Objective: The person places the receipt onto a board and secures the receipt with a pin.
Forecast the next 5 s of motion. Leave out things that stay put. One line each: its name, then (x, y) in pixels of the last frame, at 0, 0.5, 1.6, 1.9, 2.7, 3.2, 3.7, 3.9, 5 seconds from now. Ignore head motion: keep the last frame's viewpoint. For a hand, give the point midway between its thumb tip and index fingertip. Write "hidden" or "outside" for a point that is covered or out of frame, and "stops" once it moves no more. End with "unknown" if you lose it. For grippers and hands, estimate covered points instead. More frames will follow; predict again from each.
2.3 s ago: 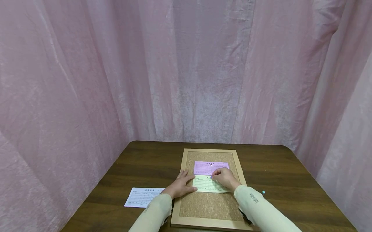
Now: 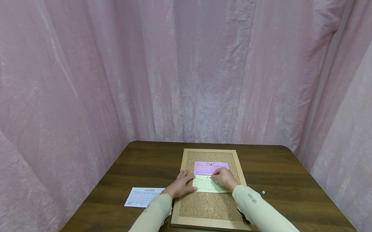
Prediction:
right hand: (210, 178) (211, 178) (211, 178) (210, 178) (210, 178) (211, 178) (212, 178) (214, 178) (230, 180)

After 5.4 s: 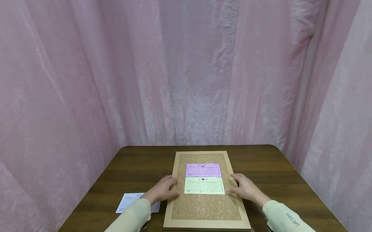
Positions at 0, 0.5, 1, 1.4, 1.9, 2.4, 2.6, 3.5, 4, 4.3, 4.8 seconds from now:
left hand: (177, 185) (168, 183) (155, 183) (148, 184) (144, 184) (137, 186) (133, 188) (126, 193) (124, 195) stops

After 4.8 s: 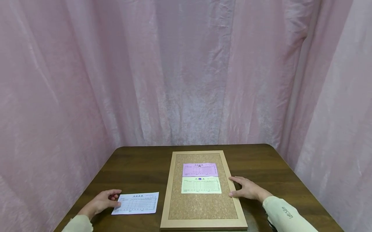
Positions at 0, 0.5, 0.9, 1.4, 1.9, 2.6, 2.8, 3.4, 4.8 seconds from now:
white paper receipt: (136, 203) (136, 203) (136, 203) (136, 203) (136, 203) (138, 203) (138, 203) (138, 203) (138, 196)
left hand: (120, 198) (120, 198) (121, 198) (121, 199) (120, 198) (121, 197) (120, 196) (121, 199) (118, 191)

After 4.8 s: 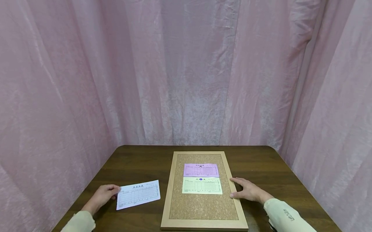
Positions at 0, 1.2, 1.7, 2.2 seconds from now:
white paper receipt: (139, 195) (156, 172) (164, 167) hidden
left hand: (119, 189) (137, 171) (145, 166) unknown

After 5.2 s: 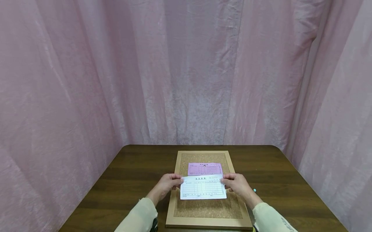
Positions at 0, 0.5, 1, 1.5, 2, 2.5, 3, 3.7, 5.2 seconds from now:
white paper receipt: (203, 187) (203, 191) (204, 196) (205, 200) (206, 203) stops
left hand: (183, 180) (183, 184) (183, 188) (185, 191) (185, 192) (184, 191) (185, 195) (185, 199) (185, 202)
right hand: (219, 179) (221, 184) (221, 189) (222, 193) (223, 195) (223, 195) (224, 193) (221, 203) (222, 203)

